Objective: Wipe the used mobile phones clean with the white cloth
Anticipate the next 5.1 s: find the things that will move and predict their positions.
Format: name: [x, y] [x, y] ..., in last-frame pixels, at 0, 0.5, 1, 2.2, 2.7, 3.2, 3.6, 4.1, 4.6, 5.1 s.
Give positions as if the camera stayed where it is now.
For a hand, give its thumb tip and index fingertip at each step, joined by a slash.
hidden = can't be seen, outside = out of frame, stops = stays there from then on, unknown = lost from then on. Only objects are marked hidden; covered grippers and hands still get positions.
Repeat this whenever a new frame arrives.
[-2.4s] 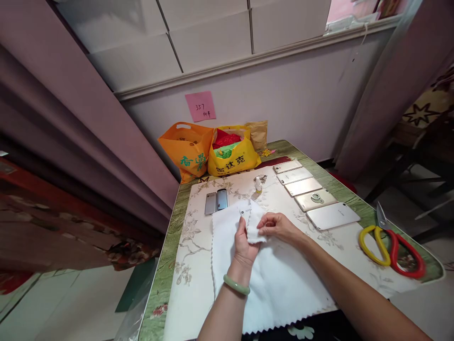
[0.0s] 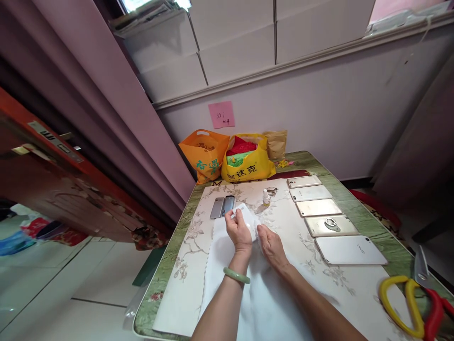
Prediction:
small white phone: [246, 224] [250, 238] [256, 236] [250, 236] [257, 228] [269, 230] [250, 215] [251, 221] [265, 226] [265, 223]
left hand: [238, 210]/[237, 212] [249, 240]/[250, 245] [251, 225]/[253, 242] [255, 218]/[248, 227] [243, 216]/[248, 225] [263, 229]/[264, 240] [243, 218]/[248, 225] [246, 230]/[251, 233] [259, 233]/[261, 242] [261, 228]/[260, 239]
right hand: [259, 227]/[260, 239] [265, 222]/[267, 235] [273, 218]/[259, 229] [256, 234]/[258, 245] [273, 220]/[266, 228] unknown

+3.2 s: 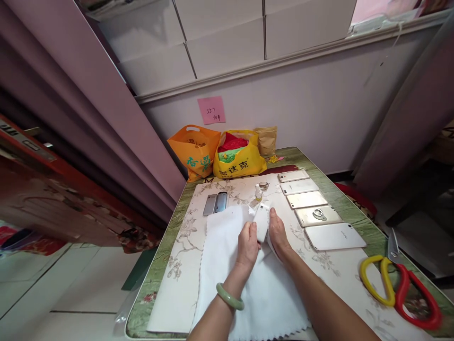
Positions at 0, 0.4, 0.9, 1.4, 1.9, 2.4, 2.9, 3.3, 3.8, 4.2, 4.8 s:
small white phone: [261, 224] [243, 210] [244, 216] [257, 220] [258, 217] [260, 224] [263, 226] [257, 221] [253, 226] [244, 223] [261, 230]
left hand: [256, 222]/[257, 233] [236, 213]/[241, 220] [240, 225]/[244, 227] [252, 227]/[254, 235] [254, 221]/[253, 232] [257, 237]/[258, 241] [257, 238]/[258, 240] [257, 226]/[258, 234] [249, 213]/[246, 220] [236, 207]/[236, 216] [267, 240]/[261, 244]

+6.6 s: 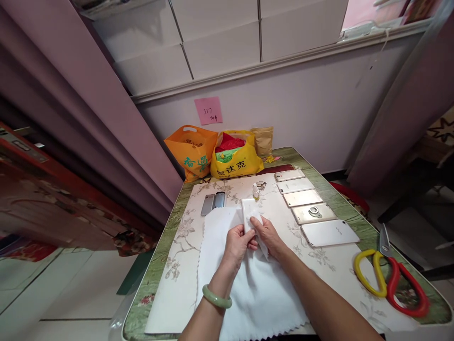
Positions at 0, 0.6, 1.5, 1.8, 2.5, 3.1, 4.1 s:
small white phone: [250, 214] [244, 225] [241, 229] [250, 234] [223, 223] [250, 224] [252, 218]
white cloth: [254, 284] [251, 283] [253, 278] [254, 280] [249, 273] [253, 277] [254, 281]
left hand: [258, 228]/[254, 233] [243, 214]/[240, 215] [233, 225]/[230, 230] [250, 231]/[246, 226] [221, 226]/[219, 226] [247, 228]/[242, 223] [256, 231]/[254, 230]
right hand: [252, 218]/[251, 225] [245, 231]/[243, 232] [270, 207]/[259, 212] [247, 224]/[256, 203] [272, 206]/[260, 212] [264, 208]/[259, 208] [253, 218]/[251, 221]

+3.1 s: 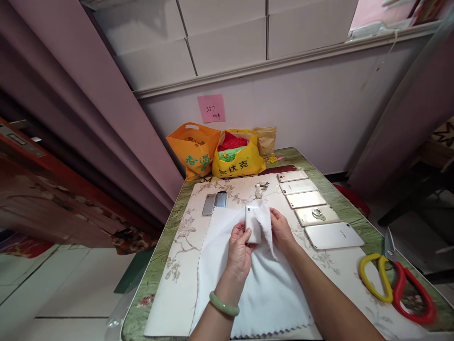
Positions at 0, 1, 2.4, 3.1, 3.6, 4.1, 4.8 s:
small white phone: [253, 224] [256, 219] [258, 232] [258, 229] [259, 234] [257, 226] [250, 216]
left hand: [251, 229]/[245, 223] [261, 232]/[258, 231] [259, 237]/[253, 239] [263, 232]/[259, 235] [258, 240]/[253, 241] [256, 229]/[250, 232] [245, 215]/[241, 210]
right hand: [268, 209]/[263, 209] [257, 219]/[254, 222] [268, 209]/[266, 211] [264, 213]/[262, 217] [270, 209]/[265, 217] [265, 211]/[258, 225] [250, 229]/[249, 229]

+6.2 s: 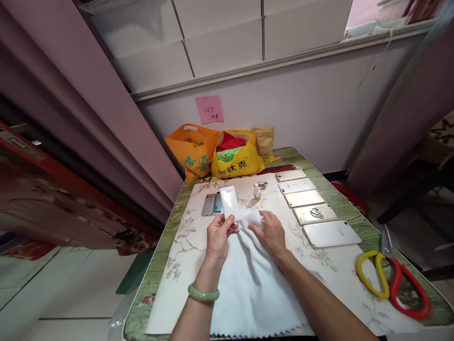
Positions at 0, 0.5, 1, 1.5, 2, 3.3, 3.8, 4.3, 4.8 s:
small white phone: [230, 204] [259, 220] [279, 202] [293, 189] [292, 193] stops
white cloth: [252, 279] [252, 279] [258, 266] [260, 265] [260, 262] [239, 261] [241, 259] [252, 273] [250, 282]
small silver phone: [209, 205] [209, 205] [209, 205] [209, 205] [209, 205] [207, 205] [206, 203] [238, 226] [234, 248]
left hand: [235, 217]/[233, 218] [259, 234]/[256, 237] [241, 232]/[234, 218] [241, 238]/[235, 224] [241, 238]/[236, 226] [208, 208]/[203, 206] [210, 207]/[201, 205] [236, 230]/[234, 222] [228, 229]/[247, 235]
right hand: [252, 223]/[258, 215] [254, 224]/[255, 224] unknown

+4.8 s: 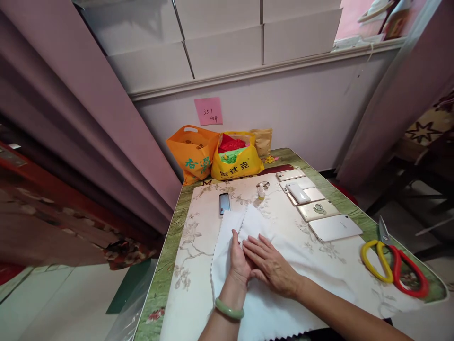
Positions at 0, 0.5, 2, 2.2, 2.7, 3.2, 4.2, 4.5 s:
small silver phone: [247, 248] [255, 235] [251, 228] stops
small spray bottle: [260, 191] [260, 191] [268, 222] [269, 227] [266, 232] [265, 233] [271, 230] [267, 234]
left hand: [238, 229]/[258, 234] [246, 232]/[249, 225] [246, 227]/[250, 222] [246, 227]/[250, 221] [246, 228]/[252, 223] [246, 228]/[250, 222] [248, 229]/[253, 223] [244, 228]/[249, 222]
right hand: [250, 271]/[242, 246] [266, 223]/[260, 215] [264, 228]/[266, 210] [265, 231]/[266, 215] [267, 237]/[261, 220] [266, 240]/[260, 223] [270, 234]/[268, 218] [267, 239]/[261, 222]

